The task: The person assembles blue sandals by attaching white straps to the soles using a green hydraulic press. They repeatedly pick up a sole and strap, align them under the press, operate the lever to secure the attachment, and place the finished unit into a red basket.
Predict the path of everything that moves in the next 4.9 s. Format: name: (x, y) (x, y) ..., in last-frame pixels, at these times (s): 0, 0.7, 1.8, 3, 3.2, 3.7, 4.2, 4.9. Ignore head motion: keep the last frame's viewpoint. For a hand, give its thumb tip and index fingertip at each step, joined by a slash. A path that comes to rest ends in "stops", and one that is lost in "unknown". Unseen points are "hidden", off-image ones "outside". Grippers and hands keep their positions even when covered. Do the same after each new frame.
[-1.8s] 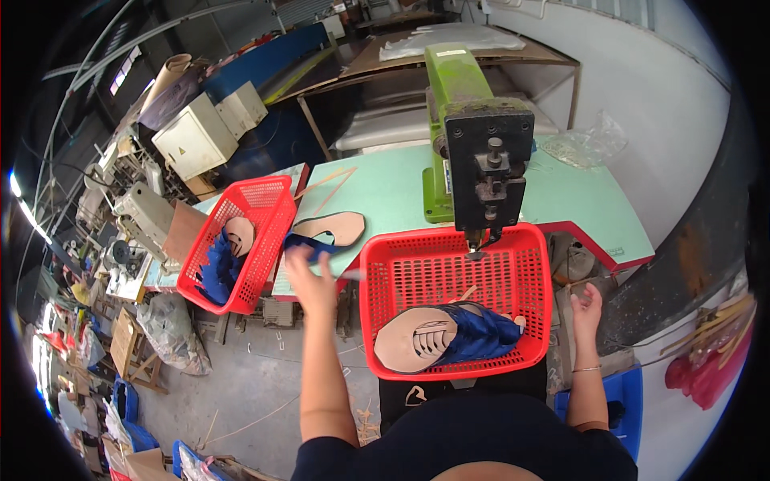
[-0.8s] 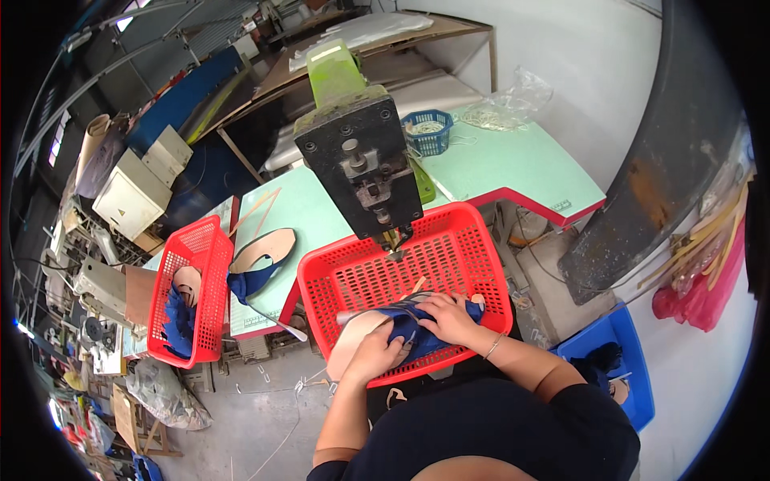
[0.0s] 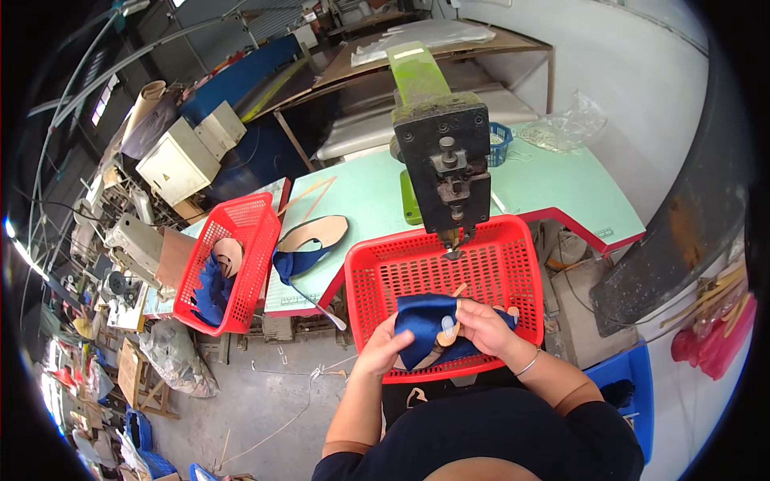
blue sandal upper with beige lining and strap: (426, 327) (403, 317) (436, 305) (480, 285) (481, 282) (469, 284) (446, 287) (437, 293)
left hand: (414, 328)/(420, 308) (423, 333)/(415, 323) (425, 318)/(431, 296) (468, 269)/(466, 270) (466, 263)/(462, 266) (443, 269)/(441, 273) (409, 271)/(410, 280) (403, 278)/(407, 284)
right hand: (459, 310)/(443, 314) (446, 321)/(435, 317) (455, 300)/(458, 297) (509, 245)/(498, 246) (515, 247)/(508, 252) (496, 245)/(493, 252) (468, 255)/(466, 262) (456, 261)/(457, 267)

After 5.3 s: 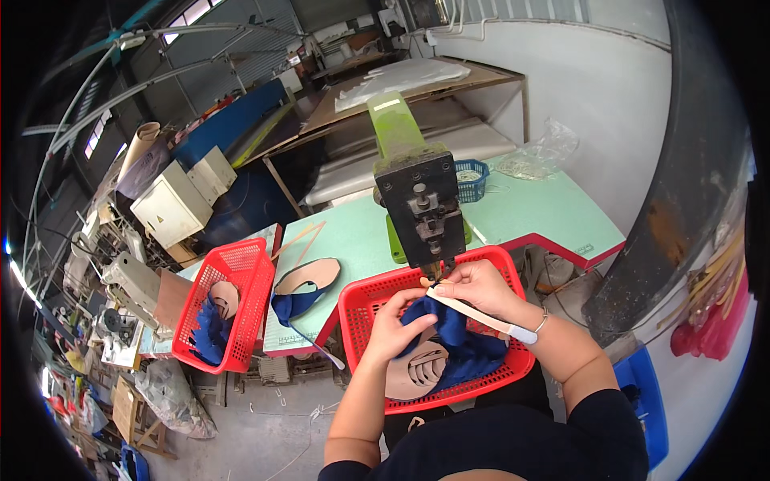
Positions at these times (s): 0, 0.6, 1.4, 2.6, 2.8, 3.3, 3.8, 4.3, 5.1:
blue sandal upper with beige lining and strap: (434, 317) (457, 310) (454, 309) (468, 305) (466, 304) (456, 311) (434, 314) (442, 322) (478, 303)
left hand: (432, 314)/(422, 294) (430, 301)/(425, 297) (430, 313)/(421, 303) (438, 300)/(434, 298) (439, 295)/(441, 298) (431, 295)/(432, 296) (415, 291)/(415, 293) (432, 308)/(433, 307) (447, 293)/(448, 297)
right hand: (439, 287)/(442, 289) (469, 292)/(458, 284) (462, 291)/(455, 282) (452, 293)/(457, 288) (452, 291)/(461, 285) (452, 297)/(456, 294) (445, 314)/(443, 303) (462, 315)/(462, 301) (488, 291)/(490, 294)

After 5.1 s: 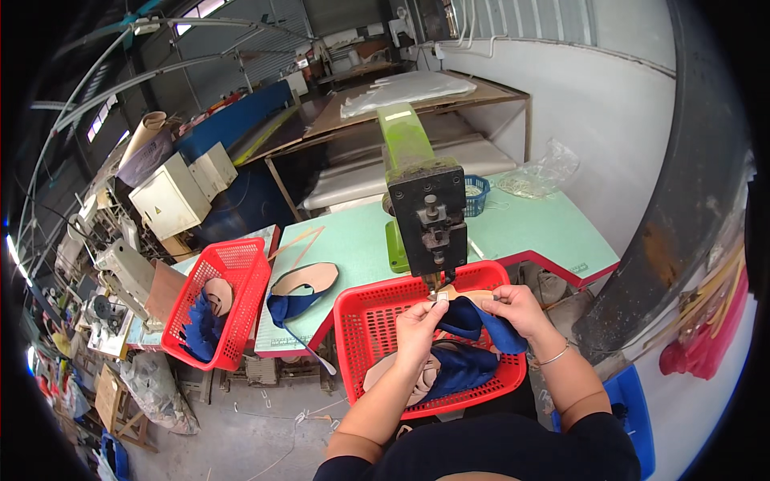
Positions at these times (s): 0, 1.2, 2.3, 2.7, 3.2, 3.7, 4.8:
blue sandal upper with beige lining and strap: (474, 315) (467, 271) (459, 279) (458, 294) (450, 299) (430, 317) (408, 367)
left hand: (444, 304)/(445, 307) (447, 304)/(452, 304) (434, 304)/(439, 304) (422, 285)/(426, 289) (419, 281)/(423, 283) (388, 298)/(394, 301) (387, 352)/(387, 330)
right hand: (484, 304)/(486, 307) (453, 247)/(448, 243) (450, 248)/(443, 241) (472, 271)/(471, 263) (471, 292)/(473, 280) (444, 301)/(461, 289) (410, 363)/(399, 355)

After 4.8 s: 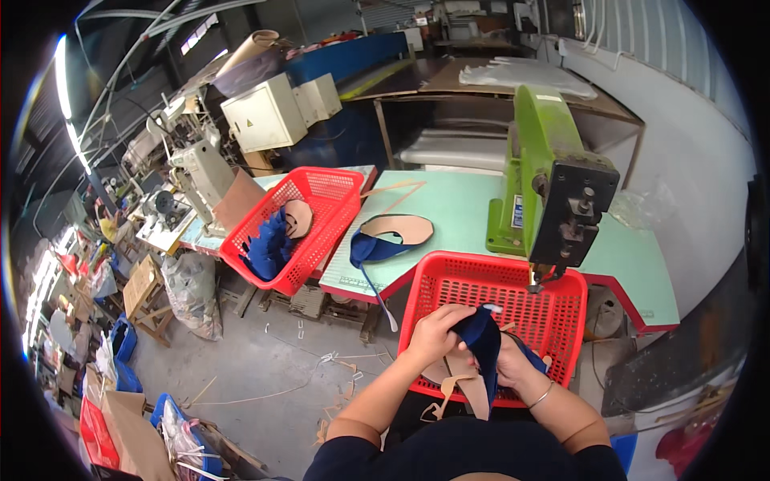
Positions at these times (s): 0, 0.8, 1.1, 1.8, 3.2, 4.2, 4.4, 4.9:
blue sandal upper with beige lining and strap: (478, 349) (375, 235) (372, 227) (367, 234) stops
blue sandal upper with beige lining and strap: hidden (474, 359) (474, 359) (474, 356) (474, 327) (523, 344) (521, 344) (540, 317)
left hand: (456, 326)/(466, 305) (348, 231)/(344, 230) (363, 224)/(350, 215) (474, 372)/(480, 360) (486, 339)/(486, 336) (515, 333)/(511, 314) (513, 334)/(514, 323) (535, 303)/(529, 302)
right hand: (478, 346)/(469, 334) (511, 363)/(505, 363) (513, 364)/(509, 365) (491, 374)/(496, 355) (502, 340)/(496, 336) (544, 317)/(545, 315) (545, 316)/(538, 314) (577, 289)/(569, 295)

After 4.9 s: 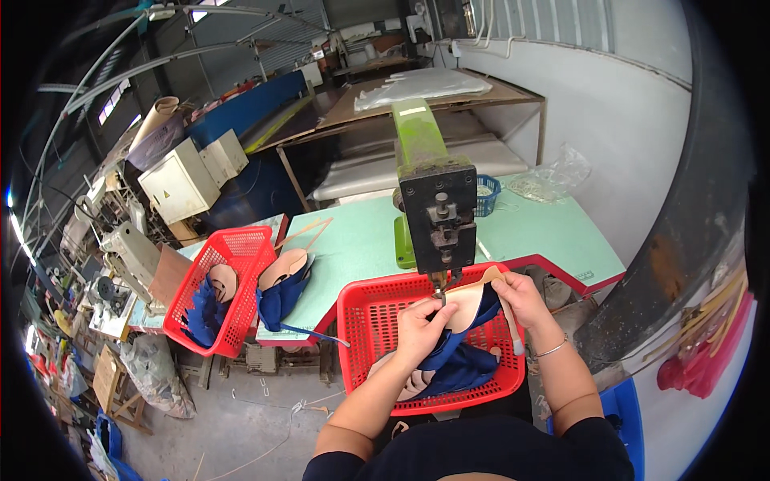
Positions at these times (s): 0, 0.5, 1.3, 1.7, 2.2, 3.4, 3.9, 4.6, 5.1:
blue sandal upper with beige lining and strap: (463, 317) (461, 316) (423, 321) (420, 323) (432, 332) (466, 317) (451, 320) (462, 313) (439, 321)
left hand: (453, 306)/(448, 307) (443, 305)/(440, 310) (395, 307)/(395, 315) (392, 308)/(391, 317) (408, 329)/(407, 312) (444, 304)/(444, 305) (426, 304)/(427, 300) (439, 348)/(440, 345) (423, 292)/(420, 295)
right hand: (494, 280)/(490, 288) (490, 280)/(484, 287) (451, 295)/(449, 306) (445, 299)/(444, 306) (441, 297)/(445, 301) (483, 292)/(477, 290) (465, 298)/(462, 295) (451, 298)/(461, 294) (448, 306)/(449, 303)

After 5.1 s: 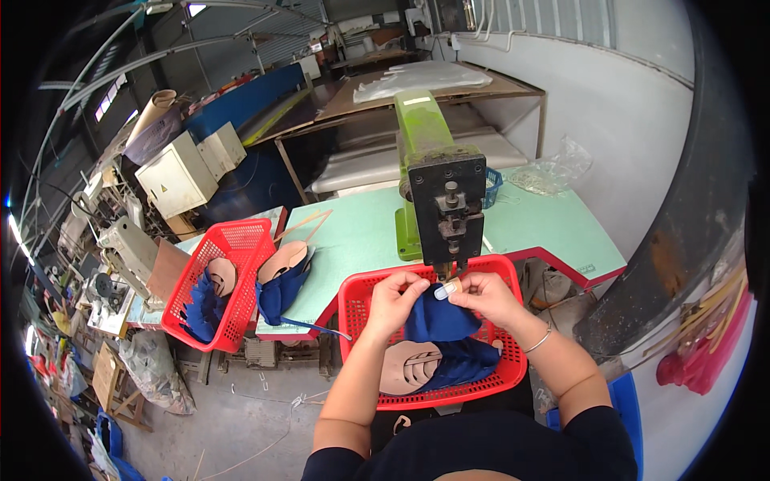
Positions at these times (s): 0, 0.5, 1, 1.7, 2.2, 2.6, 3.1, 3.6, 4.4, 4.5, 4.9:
blue sandal upper with beige lining and strap: (442, 314) (451, 315) (449, 313) (467, 312) (458, 333) (481, 313) (481, 310) (481, 287) (468, 275) (470, 280) (463, 288)
left hand: (425, 284)/(422, 287) (433, 296)/(429, 296) (433, 288)/(431, 289) (432, 307)/(431, 308) (442, 311)/(445, 307) (450, 295)/(449, 298) (446, 291)/(445, 297) (443, 295)/(446, 299) (426, 290)/(430, 289) (423, 283)/(428, 281) (429, 275)/(431, 273)
right hand: (451, 298)/(452, 296) (457, 304)/(455, 303) (455, 300)/(455, 300) (451, 324)/(458, 315) (469, 325)/(462, 319) (487, 301)/(485, 299) (487, 297)/(487, 296) (484, 273)/(482, 262) (464, 249)/(461, 242) (471, 255)/(468, 247) (481, 276)/(477, 262)

